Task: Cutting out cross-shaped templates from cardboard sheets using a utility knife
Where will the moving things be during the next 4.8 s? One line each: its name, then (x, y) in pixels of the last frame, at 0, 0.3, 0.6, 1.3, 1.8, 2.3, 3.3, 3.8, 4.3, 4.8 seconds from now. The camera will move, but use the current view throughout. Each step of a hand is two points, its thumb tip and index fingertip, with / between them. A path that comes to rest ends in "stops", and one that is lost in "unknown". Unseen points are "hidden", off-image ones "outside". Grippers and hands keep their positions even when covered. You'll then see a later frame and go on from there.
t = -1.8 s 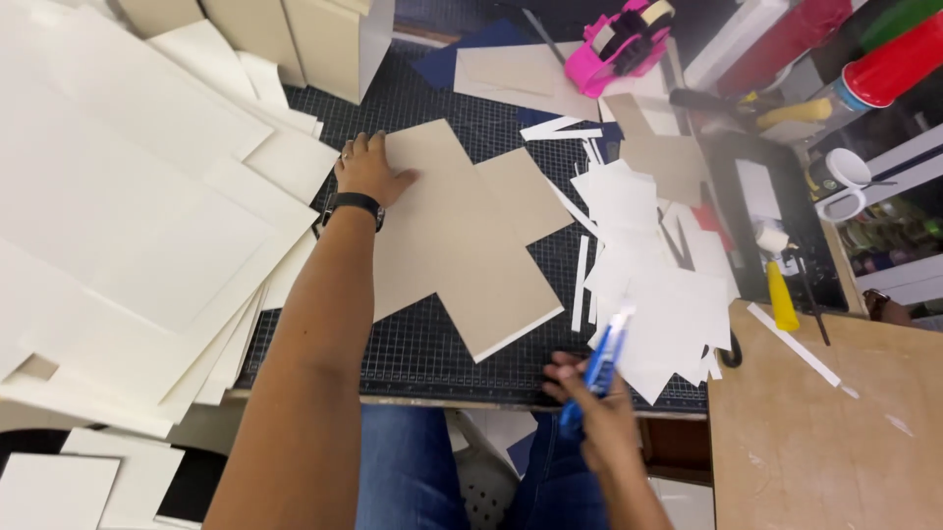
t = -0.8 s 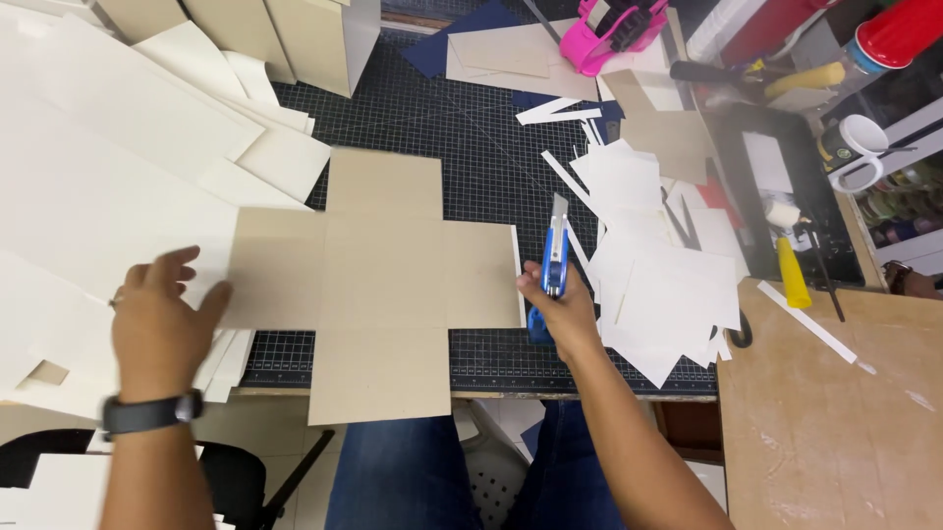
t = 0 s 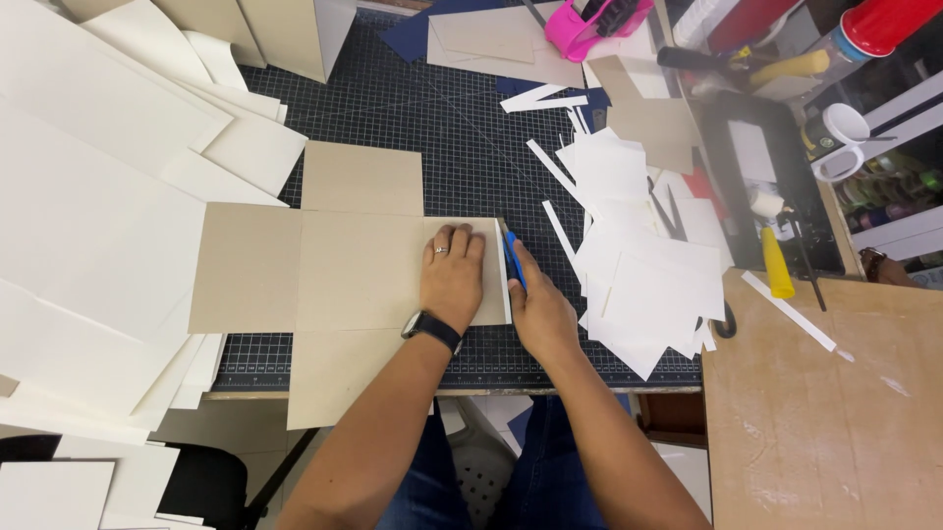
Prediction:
blue utility knife: (513, 256) (509, 254) (508, 252) (512, 294) (516, 324) (522, 357) (609, 339) (490, 390) (607, 308) (558, 241)
cross-shaped cardboard template: (361, 272) (362, 269) (361, 268) (359, 271) (361, 268) (361, 267) (364, 267) (392, 280) (439, 358) (426, 356)
left hand: (477, 257)/(479, 241) (475, 262)/(481, 240) (475, 265)/(482, 237) (474, 267)/(481, 238) (478, 264)/(482, 238) (474, 263)/(481, 235) (262, 244)/(233, 220) (252, 268)/(206, 245) (367, 509)/(359, 494) (432, 400)/(431, 378)
right hand: (512, 282)/(516, 242) (507, 280)/(511, 241) (507, 281)/(509, 247) (511, 332)/(514, 294) (516, 368)/(518, 326) (520, 402)/(524, 352) (595, 365)/(616, 324) (453, 412)/(474, 393) (573, 345)/(592, 326) (540, 279)/(555, 256)

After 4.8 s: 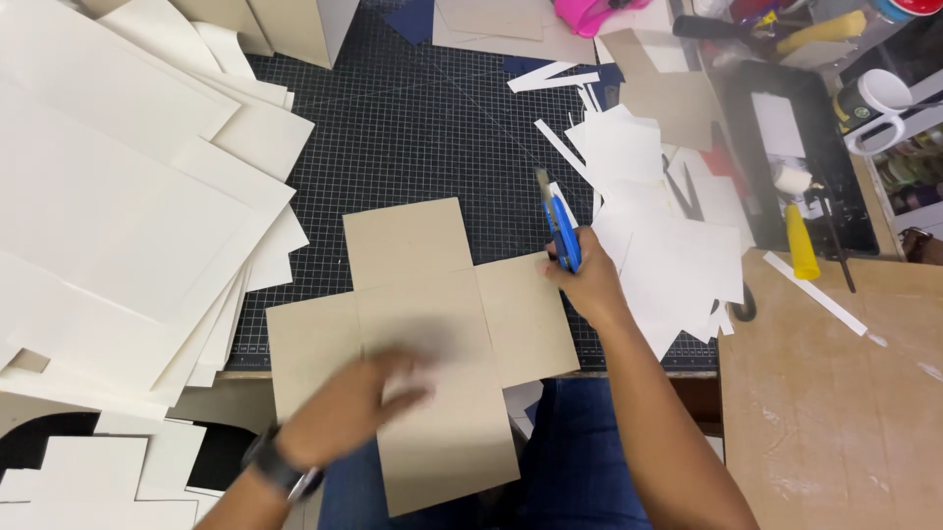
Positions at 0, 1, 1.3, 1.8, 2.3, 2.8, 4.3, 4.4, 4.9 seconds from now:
blue utility knife: (561, 228) (473, 237) (470, 238) (471, 246) (480, 281) (525, 291) (597, 315) stops
cross-shaped cardboard template: (427, 346) (417, 357) (419, 358) (422, 357) (424, 353) (433, 342) outside stops
cardboard cross on white backing sheet: (96, 218) (96, 218) (96, 218) (96, 218) (96, 218) (96, 218) (96, 218) (96, 218) (62, 224)
left hand: (427, 390)/(429, 368) (443, 233)/(441, 217) (443, 233)/(441, 217) (442, 233)/(442, 217) (443, 232)/(443, 215) (404, 287)/(390, 258) outside outside outside
right hand: (542, 268)/(558, 244) (472, 267)/(467, 218) (472, 271)/(464, 220) (476, 283)/(465, 240) (489, 318)/(476, 274) (514, 323)/(531, 272) (582, 321)/(618, 291) stops

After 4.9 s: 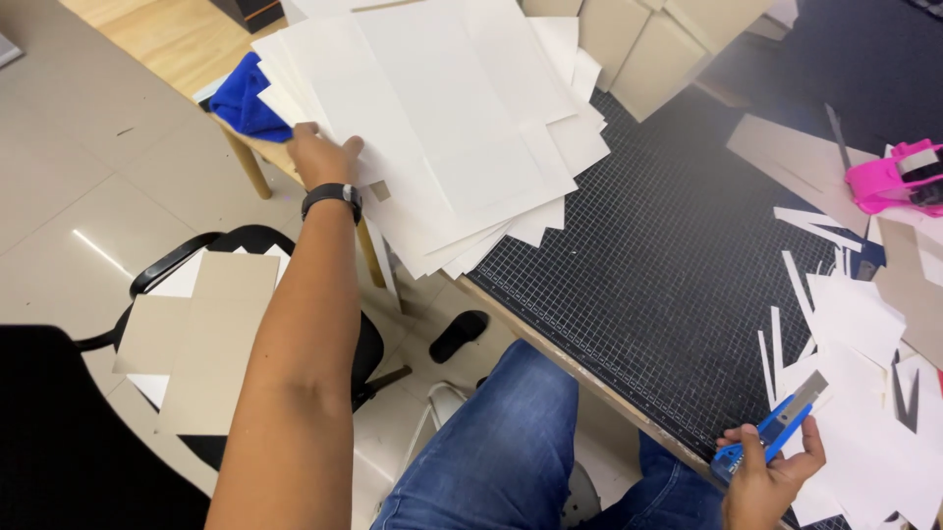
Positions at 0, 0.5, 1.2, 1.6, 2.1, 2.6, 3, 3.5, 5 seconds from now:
blue utility knife: (769, 428) (769, 432) (777, 434) (791, 438) (736, 371) (735, 370) (730, 363) (725, 384) (815, 342)
cardboard cross on white backing sheet: (427, 118) (443, 104) (701, 188) (661, 264) (663, 259) (663, 260) (663, 258) (661, 258) (674, 257)
left hand: (355, 138)/(317, 128) (354, 97)/(334, 111) (618, 241)/(667, 230) (650, 364)/(664, 357) (692, 343)/(699, 326) (695, 344)/(699, 328) (694, 346)/(698, 327) (694, 344)/(696, 326) (650, 352)/(653, 329)
right hand: (749, 427)/(808, 423) (748, 430)/(807, 425) (757, 431)/(817, 432) (765, 441)/(822, 433) (723, 385)/(743, 358) (723, 383)/(741, 355) (722, 383)/(733, 359) (715, 407)/(726, 381) (784, 342)/(807, 344)

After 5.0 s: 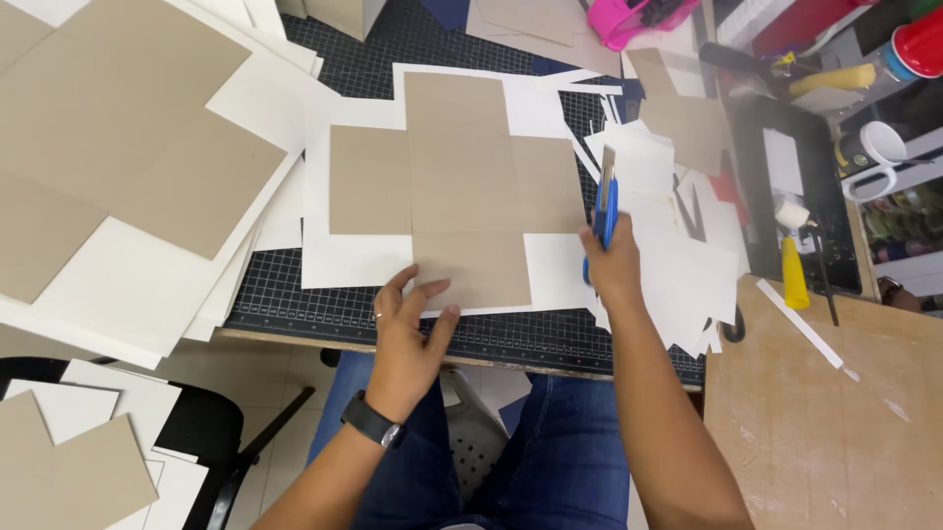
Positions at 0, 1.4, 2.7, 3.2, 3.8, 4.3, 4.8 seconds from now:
blue utility knife: (604, 213) (497, 273) (483, 261) (491, 263) (513, 291) (526, 308) (551, 338)
cardboard cross on white backing sheet: (463, 183) (454, 163) stops
left hand: (454, 314)/(448, 286) (445, 237)/(444, 215) stops
right hand: (580, 227)/(600, 216) (499, 294)/(494, 251) (498, 291)/(489, 253) (508, 294)/(495, 260) (531, 326)/(518, 288) (545, 345)/(530, 305) (558, 365)/(547, 321)

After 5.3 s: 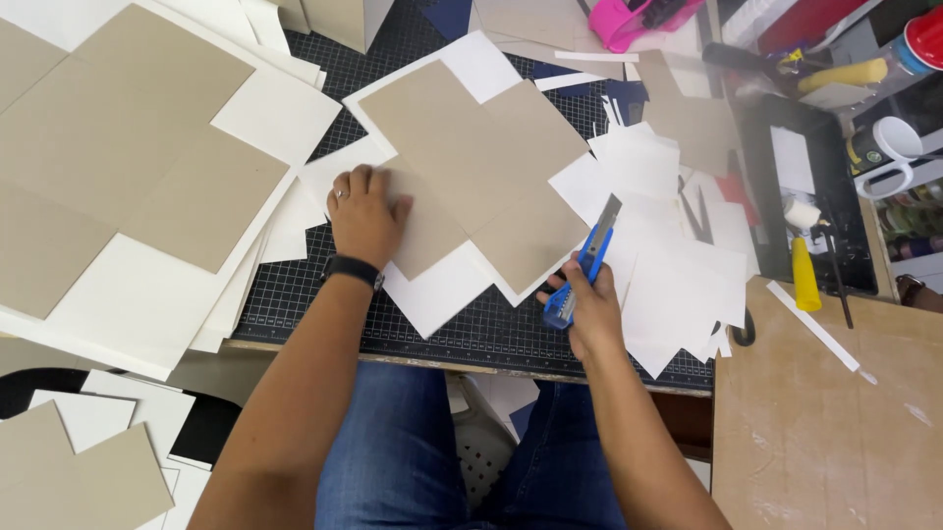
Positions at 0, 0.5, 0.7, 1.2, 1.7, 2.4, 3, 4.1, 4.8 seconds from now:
blue utility knife: (585, 265) (622, 193) (608, 235) (536, 273) (527, 271) (532, 298) (535, 339) (608, 302) (582, 241)
left hand: (407, 200)/(386, 176) (455, 308)/(435, 275) (460, 309)/(447, 279) (509, 261)/(508, 238) (510, 262)/(507, 238) (510, 261)/(506, 239) (509, 260)/(504, 240) (532, 297)/(538, 273) (545, 299)/(547, 282)
right hand: (570, 264)/(574, 259) (607, 189)/(614, 182) (592, 239)/(601, 231) (527, 294)/(538, 254) (521, 295)/(529, 253) (532, 333)/(531, 288) (535, 379)/(533, 331) (584, 308)/(597, 303) (569, 269)/(589, 263)

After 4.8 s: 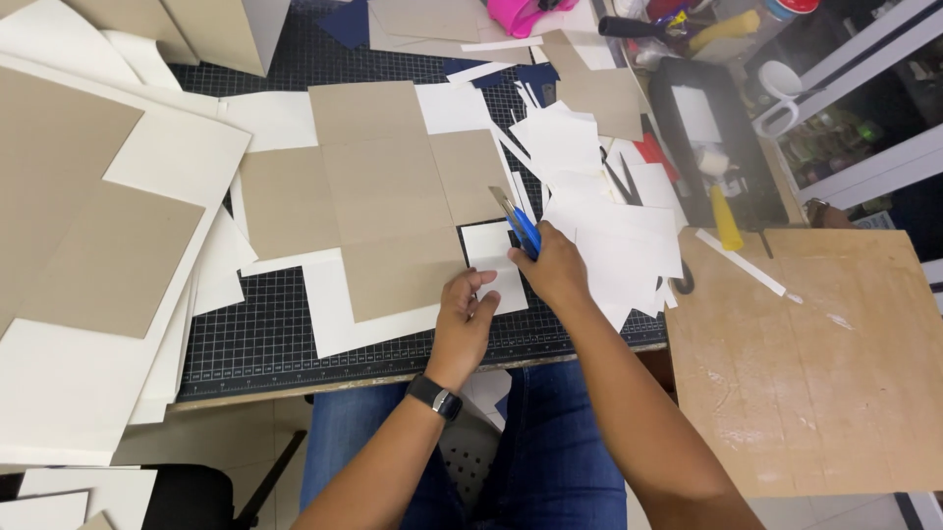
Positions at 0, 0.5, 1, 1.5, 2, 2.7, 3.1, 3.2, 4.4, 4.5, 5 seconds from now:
blue utility knife: (520, 227) (484, 223) (485, 229) (498, 226) (620, 185) (432, 274) (424, 274) (423, 274) (426, 277) (432, 283) (447, 309)
cardboard cross on white backing sheet: (386, 187) (386, 188) (387, 193) (384, 193) (398, 186) (417, 177) stops
white paper corner offcut: (495, 265) (486, 264) (481, 267) (482, 263) (589, 221) (599, 229) stops
left hand: (493, 291)/(493, 274) (362, 298)/(364, 281) (353, 307)/(353, 289) (353, 305)/(352, 288) (385, 299)/(385, 280) (392, 258)/(390, 242) (396, 260)/(391, 243) (396, 259)/(391, 242) (404, 278)/(396, 253) stops
right hand: (513, 256)/(531, 246) (462, 277)/(499, 238) (473, 273)/(497, 249) (476, 272)/(509, 241) (607, 223)/(635, 203) (439, 305)/(437, 263) (431, 303)/(425, 264) (430, 304)/(425, 265) (444, 318)/(436, 282) (448, 328)/(440, 292) (467, 356)/(458, 316)

